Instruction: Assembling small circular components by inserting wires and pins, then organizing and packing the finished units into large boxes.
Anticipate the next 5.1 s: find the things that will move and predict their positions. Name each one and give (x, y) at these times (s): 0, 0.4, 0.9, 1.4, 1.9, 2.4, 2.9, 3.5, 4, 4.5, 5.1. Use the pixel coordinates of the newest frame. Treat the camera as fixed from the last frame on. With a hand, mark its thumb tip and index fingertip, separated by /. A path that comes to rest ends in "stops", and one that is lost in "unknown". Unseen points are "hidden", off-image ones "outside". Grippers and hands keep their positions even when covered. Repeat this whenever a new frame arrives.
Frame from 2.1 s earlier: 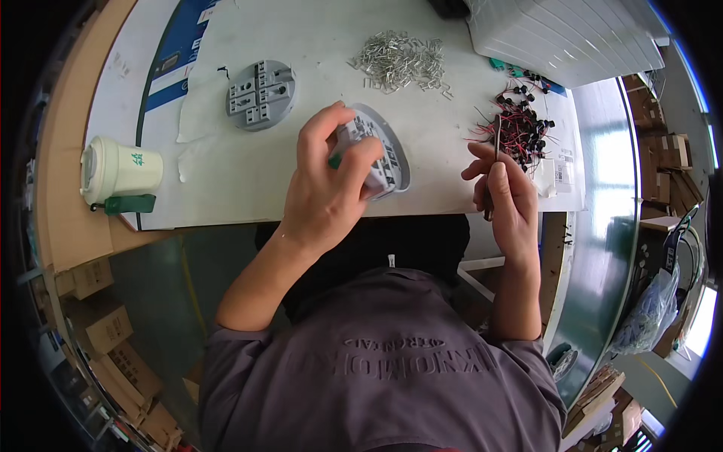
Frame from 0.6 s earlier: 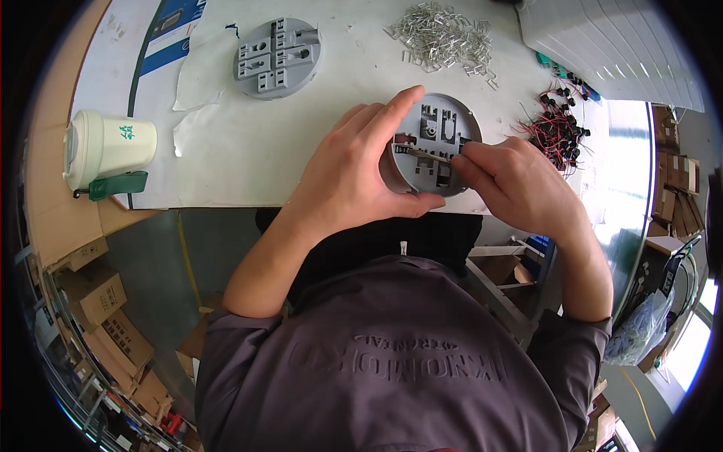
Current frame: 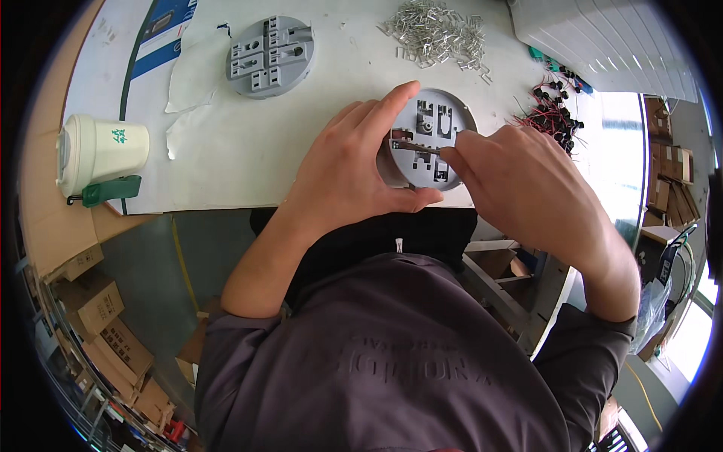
round gray plastic base: (430, 139) (433, 140) (443, 141) (614, 203) (611, 281) stops
round gray plastic base: (270, 56) (270, 56) (270, 56) (270, 56) (317, 65) (440, 142) (442, 144) (440, 148) (441, 146) (432, 141) (433, 149)
flat screwdriver: (429, 149) (433, 151) (427, 191) (620, 192) (477, 49) (498, 66) (483, 68) (471, 68) (528, 117) (486, 142) (469, 137)
small green plastic plug: hidden hidden hidden (334, 116) (329, 112) (329, 112) (329, 112) (329, 112) (329, 112) (329, 112) (435, 104)
left hand: (430, 192)/(418, 88) (429, 195)/(419, 91) (380, 167)/(393, 119) (327, 112)/(340, 84) (317, 111)/(309, 14) (431, 186)/(426, 94) (436, 185)/(428, 98) (437, 182)/(430, 100) (438, 185)/(447, 99) (349, 136)/(335, 78) (429, 118)/(444, 96)
right hand: (461, 157)/(487, 172) (466, 161)/(493, 176) (419, 200)/(432, 188) (609, 203)/(612, 204) (483, 86)/(486, 87) (485, 92)/(489, 95) (459, 105)/(470, 112) (453, 98)/(475, 114) (492, 126)/(493, 128) (471, 147)/(470, 136) (463, 148)/(464, 135)

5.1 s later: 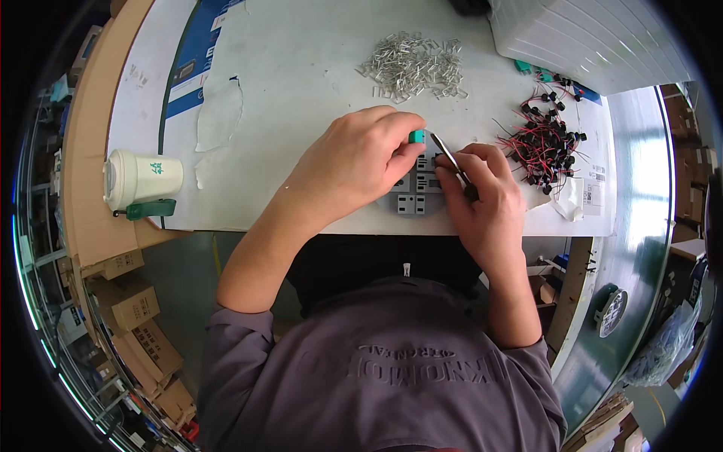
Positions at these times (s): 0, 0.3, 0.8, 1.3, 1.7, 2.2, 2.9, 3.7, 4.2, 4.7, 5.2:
round gray plastic base: (416, 181) (418, 182) (413, 156) (406, 167) (404, 168) (404, 168) (403, 167) (611, 179) (634, 227) (635, 246) (635, 246)
flat screwdriver: (455, 166) (460, 167) (520, 163) (425, 183) (415, 178) (397, 174) (405, 173) (600, 228) (646, 234) (663, 273) (509, 208)
small green plastic plug: (417, 137) (422, 140) hidden hidden hidden hidden hidden (336, 161) (323, 146) (328, 146) (347, 143)
left hand: (405, 152)/(417, 130) (413, 159)/(422, 128) (404, 209)/(416, 153) (402, 212)/(386, 119) (403, 213)/(391, 121) (402, 212)/(392, 120) (400, 211)/(386, 119) (330, 164)/(345, 154) (328, 155)/(333, 131) (337, 159)/(339, 131) (345, 153)/(346, 134)
right hand: (450, 177)/(449, 164) (453, 173)/(453, 161) (531, 168)/(500, 161) (448, 185)/(466, 193) (439, 183)/(461, 193) (428, 181)/(459, 189) (446, 176)/(461, 178) (582, 209)/(591, 210) (625, 236)/(633, 236) (658, 252)/(650, 256) (496, 212)/(501, 201)

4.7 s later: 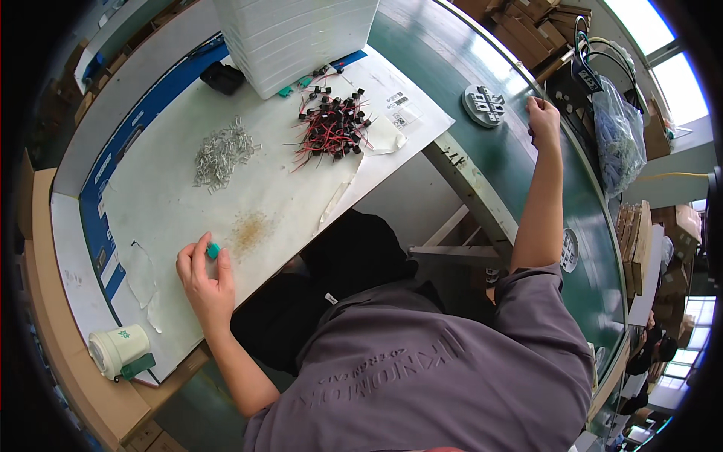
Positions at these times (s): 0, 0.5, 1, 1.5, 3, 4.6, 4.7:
flat screwdriver: (540, 102) (345, 184) (307, 161) hidden hidden (250, 205) (250, 205)
small green plastic plug: (212, 251) (211, 249) (199, 251) (188, 253) stops
left hand: (222, 255)/(210, 236) (222, 247)/(213, 234) (235, 244)/(232, 252) outside (68, 233)/(60, 219) unknown
right hand: (519, 95)/(518, 105) (333, 200)/(331, 191) (305, 180)/(293, 169) (106, 379)/(93, 373) (90, 216)/(85, 206) unknown

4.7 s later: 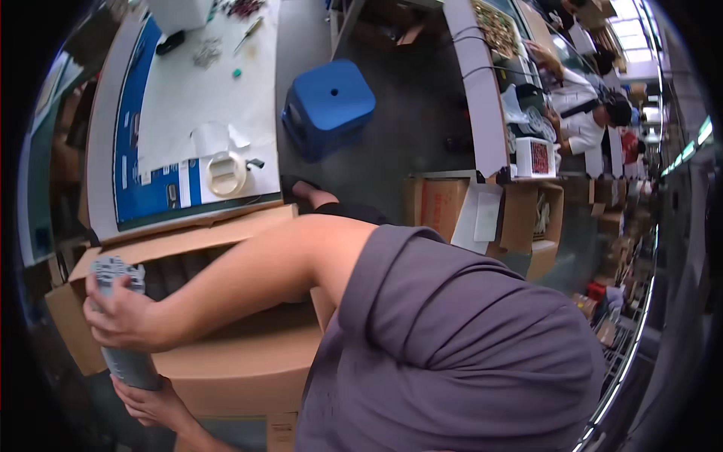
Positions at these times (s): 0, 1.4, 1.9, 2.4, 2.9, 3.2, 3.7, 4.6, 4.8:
stack of gray round bases: (125, 328) (128, 187) (128, 179) (114, 174) stops
stack of gray round bases: (269, 276) (269, 276) (269, 276) (269, 276) (297, 245) (301, 239) (302, 241) (211, 326) (143, 242)
left hand: (147, 375)/(111, 369) (139, 218)/(110, 202) (124, 257)/(102, 254) (282, 295)/(274, 294) (298, 270)/(289, 270) (307, 265)/(294, 263) (322, 264)/(290, 265) (266, 365)/(217, 378) (185, 303)/(120, 308)
right hand: (112, 312)/(96, 312) (133, 152)/(102, 166) (110, 136)/(111, 114) (133, 281)/(126, 283) (291, 217)/(284, 212) (299, 209)/(284, 212) (294, 215)/(285, 219) (216, 264)/(169, 292) (165, 165)/(97, 201)

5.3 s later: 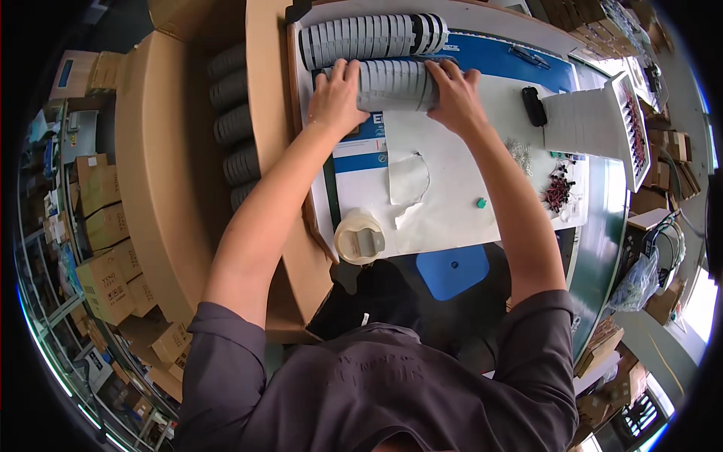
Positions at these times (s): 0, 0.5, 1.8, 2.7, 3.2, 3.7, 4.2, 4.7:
stack of gray round bases: (390, 85) (374, 75) stops
stack of gray round bases: hidden hidden (306, 222) (234, 230) (410, 150) (379, 119) (387, 128) (383, 163)
stack of gray round bases: (242, 186) (242, 186) (242, 186) (242, 186) (242, 186) (242, 186) (242, 186) (277, 184)
left hand: (358, 110)/(355, 65) (318, 108)/(315, 70) (276, 233)/(281, 211) (205, 268)/(191, 219) (323, 178)/(346, 106) (340, 148)/(346, 103) (210, 187)/(197, 166) (268, 197)/(263, 176)
right hand: (430, 108)/(424, 63) (411, 87)/(439, 40) (329, 217)/(320, 201) (260, 224)/(247, 205) (462, 185)/(467, 118) (412, 139)/(405, 91) (420, 125)/(431, 77) (290, 194)/(290, 172)

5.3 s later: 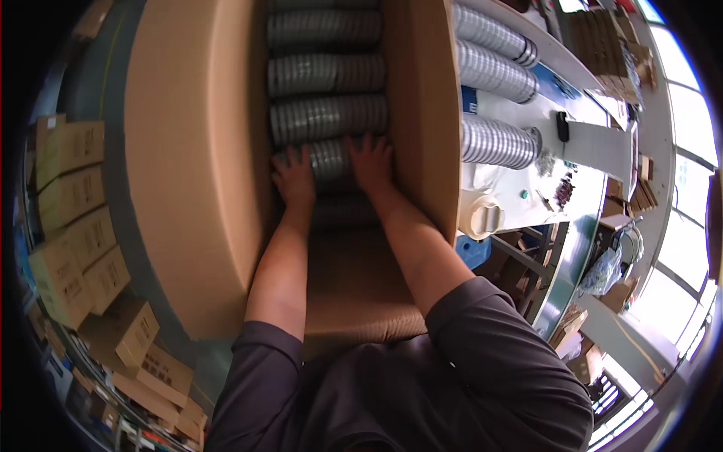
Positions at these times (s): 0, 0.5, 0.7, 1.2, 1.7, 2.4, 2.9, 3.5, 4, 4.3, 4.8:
stack of gray round bases: (331, 160) (321, 160) (338, 167) (577, 143) (515, 103) (473, 111) (501, 116) stops
stack of gray round bases: (329, 118) (329, 118) hidden hidden hidden hidden hidden (321, 113) (330, 115) (321, 114) (326, 72)
left hand: (300, 170)/(305, 146) (295, 188)/(294, 142) (294, 218)/(277, 149) (496, 140)/(565, 90) (474, 119)/(497, 70) (443, 130)/(459, 74) (459, 133)/(454, 94) (296, 144)/(293, 117) (290, 129)/(309, 100) (288, 139)/(301, 101) (299, 131)/(274, 22)
right hand: (359, 154)/(351, 134) (345, 145)/(341, 129) (363, 142)/(354, 119) (576, 154)/(603, 109) (527, 127)/(528, 84) (488, 133)/(491, 91) (529, 155)/(521, 147) (376, 134)/(372, 107) (362, 107)/(357, 93) (345, 106)/(340, 92) (427, 50)/(420, 2)

